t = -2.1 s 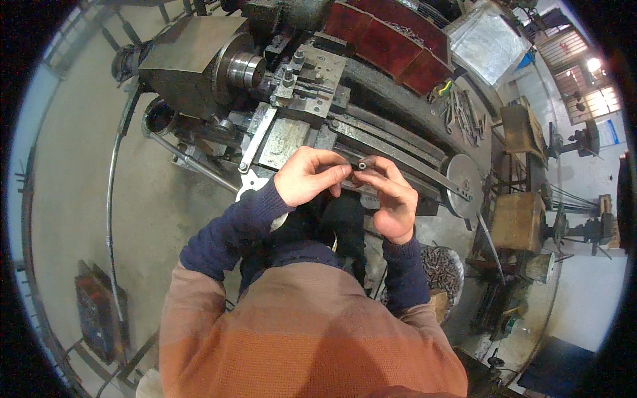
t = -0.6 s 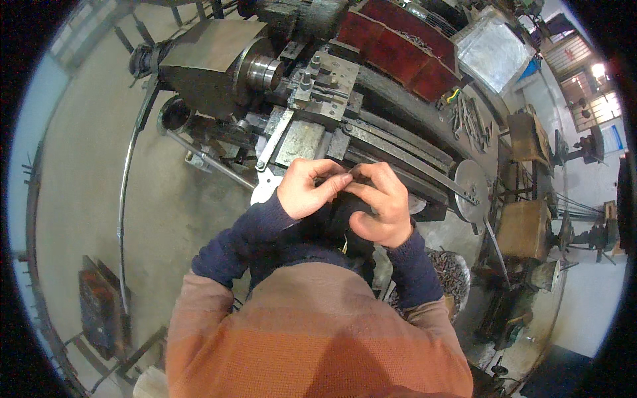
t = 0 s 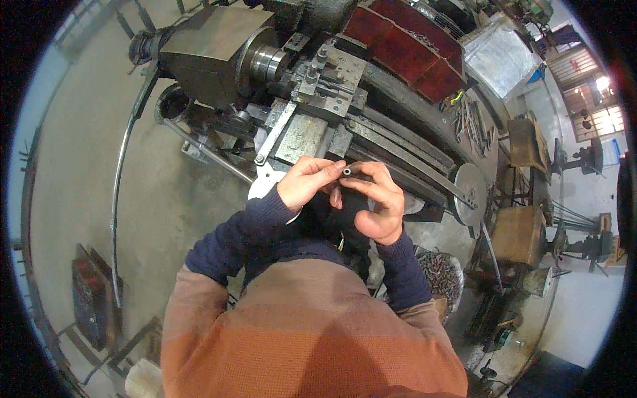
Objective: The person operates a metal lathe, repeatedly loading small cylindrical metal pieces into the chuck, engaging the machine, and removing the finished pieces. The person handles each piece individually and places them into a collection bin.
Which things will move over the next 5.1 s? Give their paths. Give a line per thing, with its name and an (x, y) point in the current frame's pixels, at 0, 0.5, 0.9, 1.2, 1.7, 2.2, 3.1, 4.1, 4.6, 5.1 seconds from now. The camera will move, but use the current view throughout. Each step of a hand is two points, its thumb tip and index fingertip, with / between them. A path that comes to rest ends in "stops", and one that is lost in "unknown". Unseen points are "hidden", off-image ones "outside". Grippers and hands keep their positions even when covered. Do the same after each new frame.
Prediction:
small cylindrical metal piece: (346, 172) (344, 168) (333, 165) (295, 98) (289, 75) (299, 77) hidden hidden hidden hidden
long steel chuck clamping lever: (119, 164) (119, 164) (119, 164) (119, 164) (122, 167) (100, 155) (106, 135) (99, 157) stops
cross-slide lever with pale disc: (207, 152) (207, 152) (207, 152) (207, 152) (207, 152) (207, 152) (207, 152) (214, 158) stops
carriage feed lever with grey disc: (491, 251) (491, 251) (491, 251) (491, 251) (491, 251) (491, 251) (491, 251) (482, 242) (469, 258) (468, 253)
left hand: (340, 163)/(346, 186) (337, 159)/(344, 186) (329, 165)/(317, 173) (214, 132)/(212, 123) (121, 204)/(116, 197) (86, 182)/(86, 178) (113, 144)/(113, 137) (174, 117)/(177, 126) (184, 125)/(182, 125) (181, 126)/(179, 128)
right hand: (356, 214)/(348, 180) (355, 208)/(345, 178) (339, 200)/(329, 177) (316, 122)/(301, 108) (297, 83)/(291, 75) (305, 84)/(299, 76) (325, 88)/(315, 63) (479, 255)/(485, 258) (459, 279)/(465, 282) (460, 275)/(464, 277)

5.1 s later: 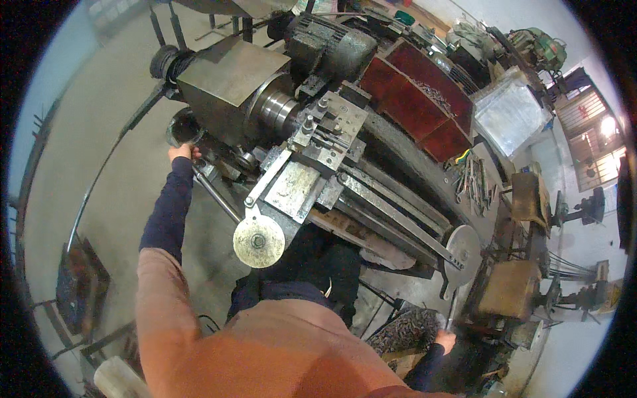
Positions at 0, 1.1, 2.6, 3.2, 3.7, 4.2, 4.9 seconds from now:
small cylindrical metal piece: hidden hidden hidden hidden (290, 154) (309, 226) (304, 226)
long steel chuck clamping lever: (108, 159) (108, 159) (118, 164) (120, 169) (125, 173) (119, 176) (119, 176)
cross-slide lever with pale disc: (212, 191) (203, 181) stops
carriage feed lever with grey disc: (452, 311) (477, 315) stops
left hand: (188, 146)/(186, 148) (188, 164)/(178, 159) (108, 180)/(104, 190) (117, 181)/(112, 196) (131, 194)/(121, 189) (306, 225)/(298, 231) (294, 216)/(304, 231)
right hand: (442, 332)/(446, 334) (456, 312)/(471, 307) (288, 126)/(293, 116) (297, 119)/(299, 114) (300, 189)/(297, 170) (314, 259)/(314, 248) (316, 261)/(304, 237)

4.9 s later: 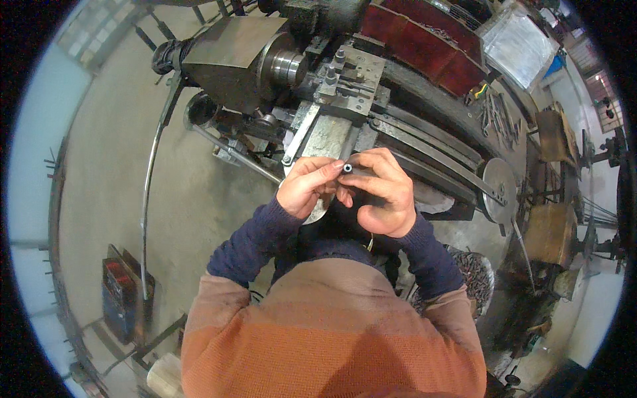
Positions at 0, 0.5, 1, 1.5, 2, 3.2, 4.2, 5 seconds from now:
small cylindrical metal piece: (347, 168) (351, 163) (347, 171) (345, 171) (302, 112) (311, 76) hidden hidden
long steel chuck clamping lever: (151, 164) (151, 164) (151, 164) (151, 164) (151, 164) (133, 149) stops
cross-slide lever with pale disc: (236, 155) (236, 155) (236, 155) (236, 155) (236, 155) (236, 155) (233, 157) (224, 212)
carriage feed lever with grey disc: (523, 251) (523, 251) (523, 251) (523, 251) (523, 251) (523, 251) (514, 235) (503, 254)
left hand: (335, 161)/(347, 175) (344, 163)/(350, 178) (334, 172)/(335, 174) (341, 172)/(338, 180) (267, 141)/(267, 138) (122, 178)/(120, 174) (200, 126)/(198, 126) (174, 210)/(171, 206)
right hand: (365, 202)/(350, 177) (359, 202)/(348, 176) (364, 204)/(350, 178) (361, 205)/(344, 181) (326, 138)/(309, 127) (317, 83)/(313, 77) (509, 244)/(518, 233) (497, 279)/(501, 281)

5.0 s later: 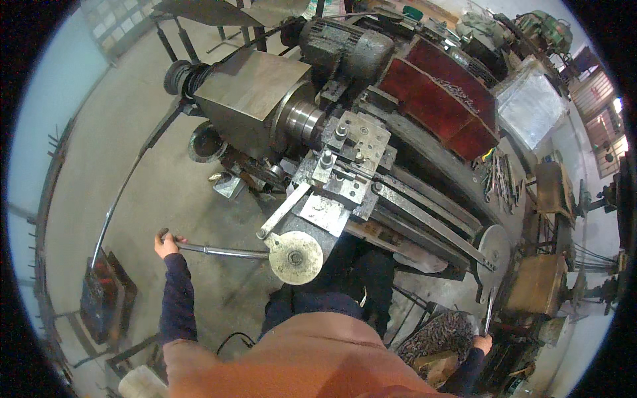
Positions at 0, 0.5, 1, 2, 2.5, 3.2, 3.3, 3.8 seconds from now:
small cylindrical metal piece: hidden hidden hidden hidden hidden hidden (382, 90) (475, 238)
long steel chuck clamping lever: (129, 174) (129, 174) (129, 174) (129, 174) (129, 174) (154, 188) (153, 188) (158, 207)
carriage feed lever with grey disc: (489, 312) (484, 316) (493, 306) (516, 303) stops
small power switch handle: (216, 179) (216, 179) (216, 179) (231, 174) (218, 179) stops
left hand: (168, 233)/(165, 228) (167, 223)/(165, 219) (165, 228)/(164, 224) (232, 176)/(224, 179) (215, 181)/(212, 173) (157, 218)/(147, 222) (158, 217)/(148, 219) (223, 222)/(222, 206)
right hand: (480, 336)/(484, 337) (470, 340)/(477, 341) (487, 318)/(493, 318) (465, 317)/(472, 312) (483, 214)/(487, 194) (328, 128)/(332, 122) (383, 106)/(383, 92) (468, 248)/(475, 231)

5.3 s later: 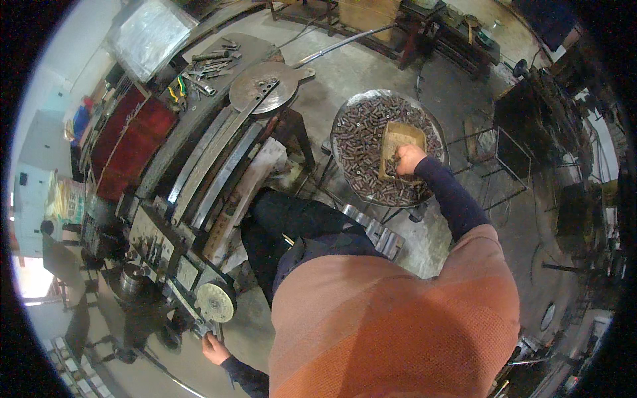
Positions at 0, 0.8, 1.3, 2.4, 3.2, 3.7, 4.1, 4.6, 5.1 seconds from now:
small cylindrical metal piece: (395, 159) (230, 210) (221, 240) (213, 238) (204, 253) (205, 259) (196, 266) (129, 266) (140, 263)
long steel chuck clamping lever: (174, 379) (174, 379) (174, 379) (174, 379) (174, 379) (174, 379) (174, 379) (160, 382) (193, 387)
left hand: (207, 333)/(209, 333) (210, 261)/(212, 252) (212, 244)/(233, 241) (209, 241)/(229, 240) (206, 263)/(204, 251) (207, 267)/(206, 256) (200, 272)/(198, 262) (178, 381)/(168, 379) (226, 393)/(222, 397)
right hand: (400, 168)/(403, 160) (269, 224)/(242, 216) (256, 246)/(227, 245) (242, 251)/(218, 245) (220, 255)/(216, 249) (221, 253)/(215, 262) (208, 265)/(209, 265) (136, 259)/(133, 262) (140, 258)/(139, 258)

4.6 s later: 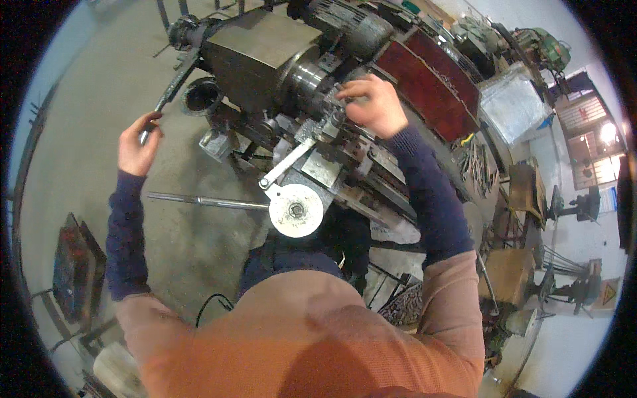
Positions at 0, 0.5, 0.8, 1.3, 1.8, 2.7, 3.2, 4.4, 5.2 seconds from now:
small cylindrical metal piece: (339, 95) (319, 92) (326, 94) hidden hidden hidden hidden hidden hidden
long steel chuck clamping lever: (159, 107) (142, 138) (128, 137) (129, 109) (116, 128) stops
cross-slide lever with pale disc: (207, 201) (207, 201) (207, 201) (207, 201) (207, 201) (201, 207) (197, 209) (226, 165) (229, 166)
carriage feed lever with grey disc: (488, 282) (488, 282) (488, 282) (488, 282) (488, 282) (462, 289) (459, 287) (486, 276) (485, 273)
steel tool slide with tool holders: (346, 132) (346, 132) (346, 132) (346, 132) (346, 132) (350, 126) (348, 125) (349, 117) (360, 120)
left hand: (159, 131)/(160, 114) (137, 181)/(128, 174) (108, 170)/(107, 164) (136, 120)/(137, 110) (196, 141)/(194, 137) (145, 191)/(146, 192) (142, 184)/(142, 183) (199, 113)/(198, 111) (204, 151)/(200, 141)
right hand: (353, 113)/(343, 101) (327, 96)/(324, 90) (329, 102)/(330, 97) (360, 105)/(357, 89) (477, 248)/(478, 239) (457, 297)/(461, 299) (449, 301)/(455, 302) (479, 271)/(492, 269) (462, 279)/(470, 274)

